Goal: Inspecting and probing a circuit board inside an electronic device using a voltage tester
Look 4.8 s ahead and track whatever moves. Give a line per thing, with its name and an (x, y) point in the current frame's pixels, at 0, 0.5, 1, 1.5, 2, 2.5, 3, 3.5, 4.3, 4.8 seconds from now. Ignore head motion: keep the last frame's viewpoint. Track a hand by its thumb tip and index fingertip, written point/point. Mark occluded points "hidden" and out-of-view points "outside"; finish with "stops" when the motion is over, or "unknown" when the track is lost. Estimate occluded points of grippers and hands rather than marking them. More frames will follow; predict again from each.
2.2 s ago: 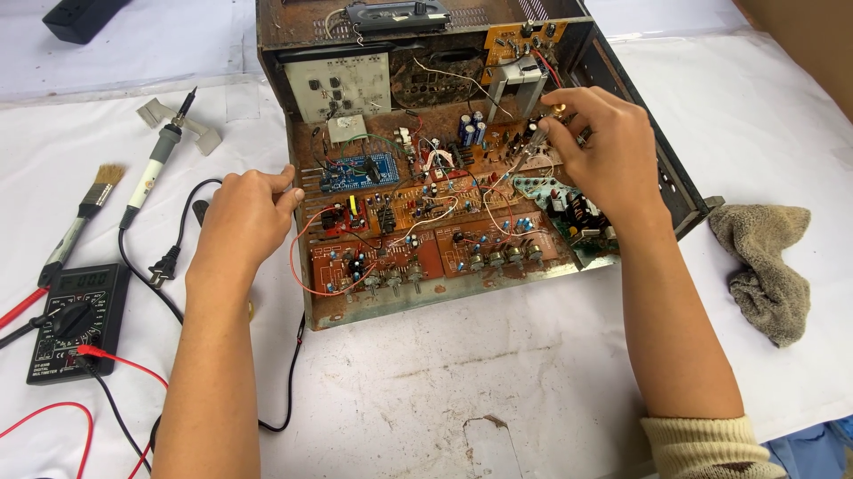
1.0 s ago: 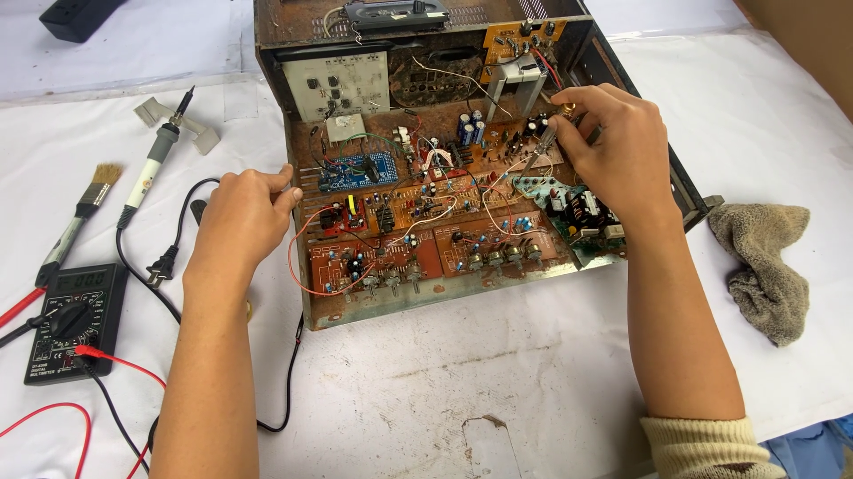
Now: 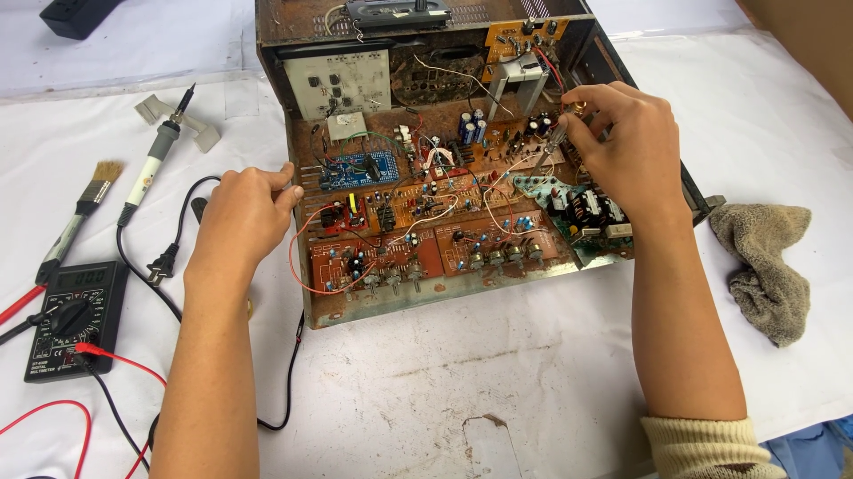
clear voltage tester screwdriver with brass cap: (556, 137) (564, 136) (565, 136) (608, 119) (585, 135) (582, 137) (578, 137) (576, 139) stops
right hand: (568, 122)/(565, 100) (578, 123)/(574, 96) (577, 122)/(575, 97) (629, 104)/(631, 75) (599, 122)/(600, 98) (596, 123)/(596, 101) (593, 123)/(593, 100) (590, 126)/(591, 104) stops

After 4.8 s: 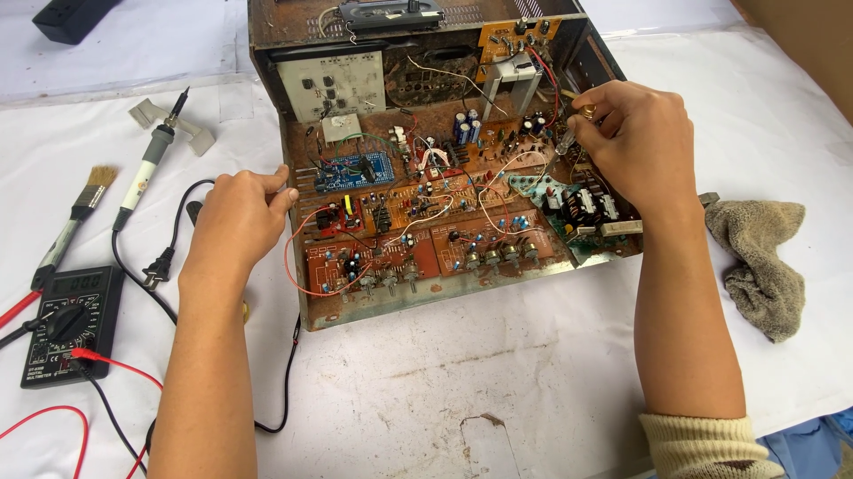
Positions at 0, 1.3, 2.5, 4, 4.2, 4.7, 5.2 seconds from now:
clear voltage tester screwdriver with brass cap: (565, 141) (557, 141) (547, 146) (546, 146) (545, 147) (538, 148) (538, 148)
right hand: (578, 127)/(581, 105) (571, 127)/(571, 108) (560, 130)/(560, 112) (560, 132)/(558, 115) (558, 132)/(556, 114) stops

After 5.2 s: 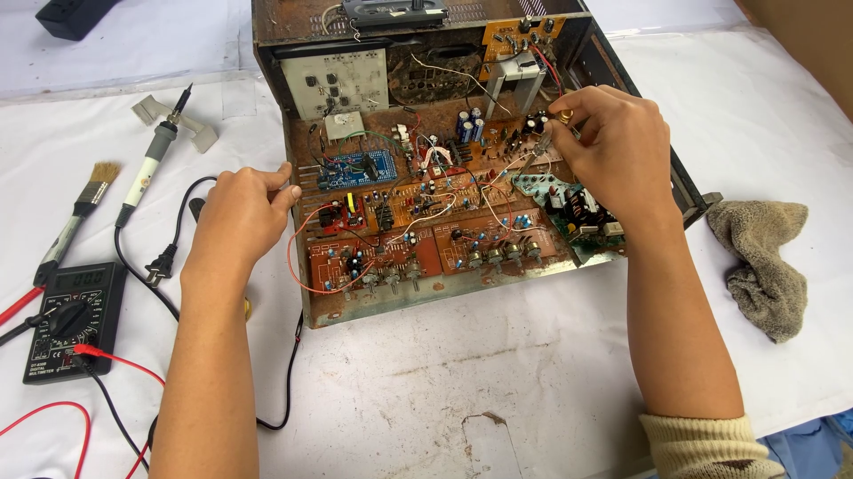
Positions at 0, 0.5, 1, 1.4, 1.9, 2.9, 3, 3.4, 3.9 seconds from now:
clear voltage tester screwdriver with brass cap: (542, 144) (550, 141) (542, 142) (545, 142) (544, 142) (560, 139) (561, 139) (561, 139) (576, 136)
right hand: (557, 129)/(557, 112) (564, 128)/(564, 111) (557, 130)/(557, 113) (559, 126)/(559, 109) (557, 127)/(558, 111) (576, 125)/(577, 107) (576, 125)/(576, 107) (575, 125)/(577, 107) (590, 122)/(592, 102)

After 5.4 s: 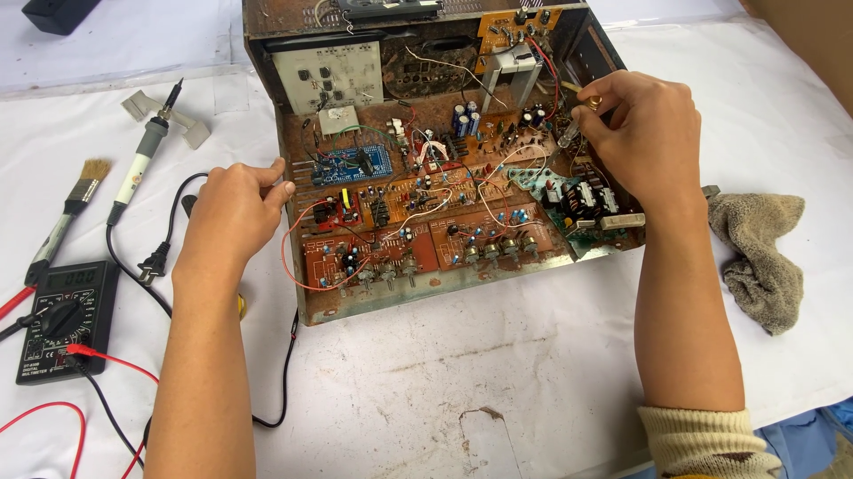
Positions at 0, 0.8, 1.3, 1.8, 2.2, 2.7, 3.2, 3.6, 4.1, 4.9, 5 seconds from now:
clear voltage tester screwdriver with brass cap: (569, 133) (580, 133) (577, 134) (573, 134) (555, 141) (545, 145) (549, 143) (555, 140) (594, 109) (606, 194) (595, 214)
right hand: (584, 117)/(585, 99) (595, 115)/(597, 98) (591, 116)/(594, 99) (589, 119)/(591, 99) (566, 130)/(568, 112) (555, 131)/(558, 116) (563, 128)/(563, 114) (568, 128)/(567, 111) (624, 83)/(645, 62) (614, 178)/(647, 166) (615, 195)/(627, 180)

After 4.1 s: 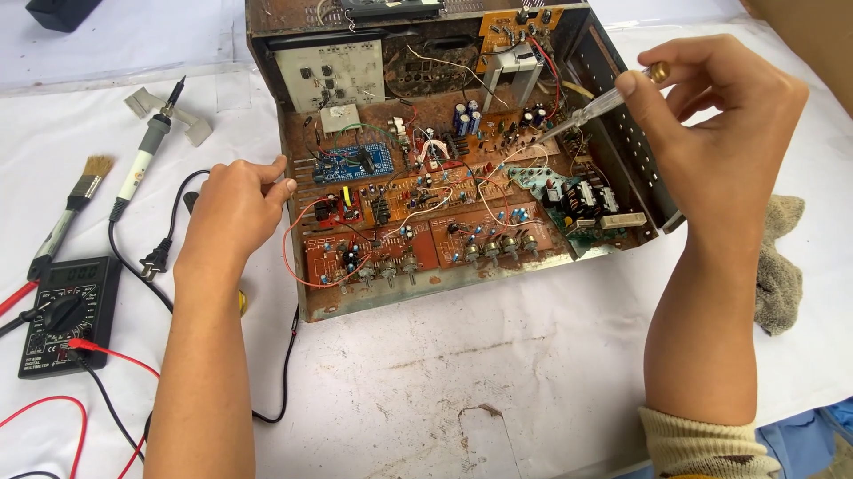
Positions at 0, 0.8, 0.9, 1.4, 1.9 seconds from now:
clear voltage tester screwdriver with brass cap: (596, 108) (607, 193) (596, 212) (571, 192) (569, 189)
right hand: (626, 82)/(646, 61) (615, 177)/(648, 165) (616, 193)/(628, 178) (585, 179)/(597, 162) (587, 174)/(593, 161)

